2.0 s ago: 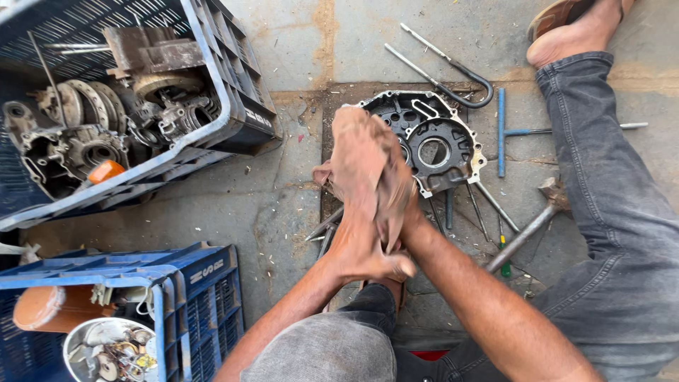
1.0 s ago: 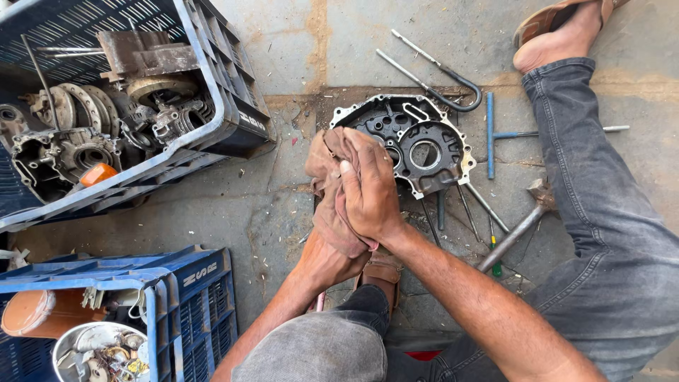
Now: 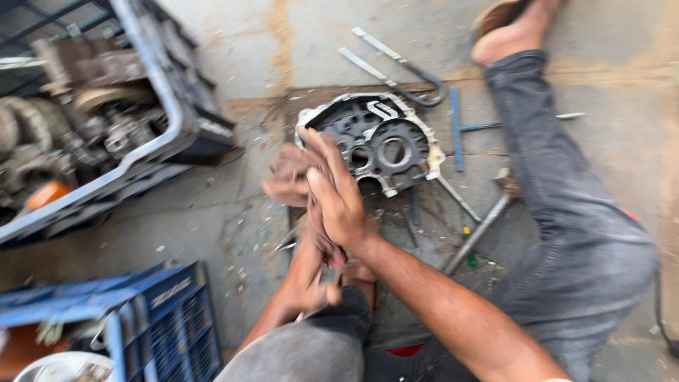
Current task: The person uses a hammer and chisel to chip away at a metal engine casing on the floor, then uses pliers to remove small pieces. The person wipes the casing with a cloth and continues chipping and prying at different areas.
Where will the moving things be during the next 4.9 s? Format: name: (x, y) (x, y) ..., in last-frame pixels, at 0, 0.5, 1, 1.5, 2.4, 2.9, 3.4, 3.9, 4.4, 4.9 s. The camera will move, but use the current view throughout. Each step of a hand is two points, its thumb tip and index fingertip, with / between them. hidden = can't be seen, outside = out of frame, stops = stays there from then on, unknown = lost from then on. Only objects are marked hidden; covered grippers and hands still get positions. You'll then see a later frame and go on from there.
reddish-brown cloth rag: (306, 191) (292, 207) (259, 201) (279, 215) (268, 247) (276, 234) (264, 226) stops
left hand: (342, 275)/(329, 205) (298, 221)/(253, 173) (289, 220)/(282, 202) (224, 217)/(247, 203) (232, 218)/(233, 223) (279, 228)/(269, 218) (333, 219)/(318, 204) (341, 206)/(326, 195) (340, 208)/(330, 198) (338, 195)/(325, 190)
right hand: (314, 174)/(308, 131) (295, 211)/(274, 163) (303, 230)/(289, 254) (291, 268)/(262, 233) (396, 257)/(389, 244) (439, 208)/(448, 189) (434, 207)/(441, 194) (435, 207)/(432, 199) (442, 207)/(438, 196) (441, 206)/(434, 197)

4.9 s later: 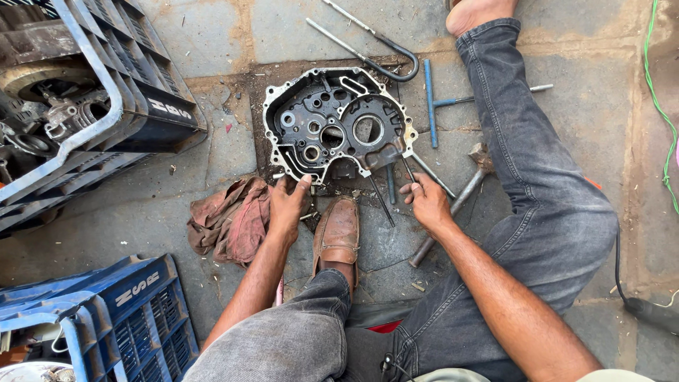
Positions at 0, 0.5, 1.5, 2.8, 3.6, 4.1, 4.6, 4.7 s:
metal engine casing half: (338, 124) (338, 124) (338, 124) (338, 124) (331, 109) (297, 112) (313, 117) (314, 122)
left hand: (307, 178)/(294, 173) (301, 172)/(293, 168) (298, 169)/(283, 161) (298, 173)/(282, 166) (281, 164)/(287, 178) (278, 169)/(284, 182) (270, 166)/(272, 176) (270, 169)/(267, 179)
right hand: (414, 184)/(407, 175) (412, 185)/(404, 176) (414, 185)/(405, 175) (409, 168)/(402, 183) (392, 181)/(382, 185) (356, 193)/(344, 197) (389, 187)/(379, 188) (389, 192)/(380, 193)

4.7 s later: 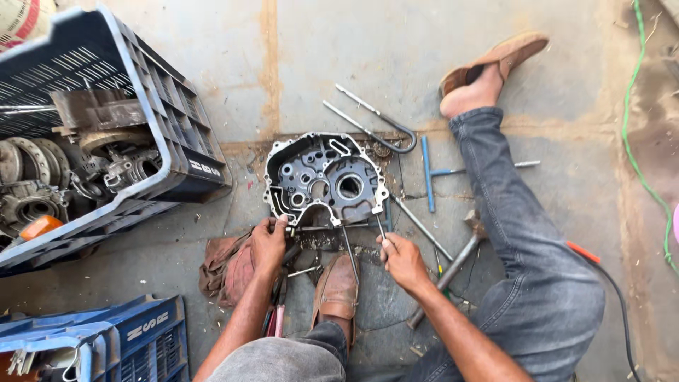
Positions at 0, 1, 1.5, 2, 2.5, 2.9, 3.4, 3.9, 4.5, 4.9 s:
metal engine casing half: (325, 180) (338, 188) stops
left hand: (285, 215)/(282, 224) (250, 277)/(252, 266) (231, 320)/(231, 310) outside/(189, 379) (138, 349)/(129, 343) (87, 288)/(75, 283) (86, 282)/(78, 275) outside outside outside
right hand: (384, 241)/(377, 242) (418, 247)/(422, 242) (507, 287)/(488, 227) (500, 226)/(489, 211) (521, 222)/(510, 215) (498, 252)/(488, 241) (637, 366)/(630, 340) outside outside outside

